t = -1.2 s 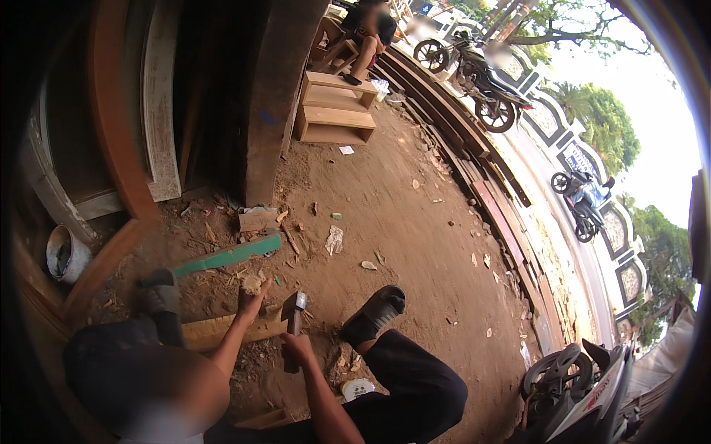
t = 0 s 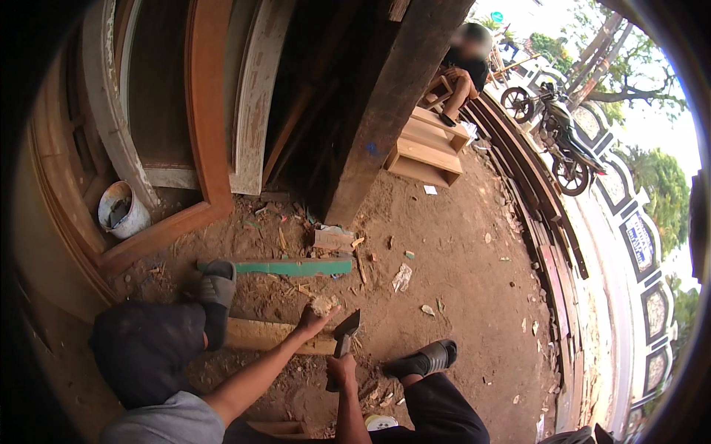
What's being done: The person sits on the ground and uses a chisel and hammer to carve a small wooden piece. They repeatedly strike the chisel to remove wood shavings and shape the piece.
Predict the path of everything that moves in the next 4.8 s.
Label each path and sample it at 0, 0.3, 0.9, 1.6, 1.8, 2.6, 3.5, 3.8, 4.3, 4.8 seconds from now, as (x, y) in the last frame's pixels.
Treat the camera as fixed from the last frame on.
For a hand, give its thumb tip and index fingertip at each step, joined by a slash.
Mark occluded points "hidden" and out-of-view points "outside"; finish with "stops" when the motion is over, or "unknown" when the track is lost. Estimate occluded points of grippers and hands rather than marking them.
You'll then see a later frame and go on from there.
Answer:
chisel with frayed wooden handle: (320, 310) (316, 309) (311, 304) (304, 291) (322, 257) (306, 307) (323, 292) (327, 293) (321, 298) (319, 300)
left hand: (339, 310)/(333, 304) (335, 307)/(328, 307) (331, 301)/(321, 310) (317, 286)/(312, 292) (341, 251)/(329, 264) (320, 306)/(315, 311) (345, 297)/(334, 291) (326, 272)/(332, 286) (323, 280)/(324, 293) (321, 282)/(322, 278)

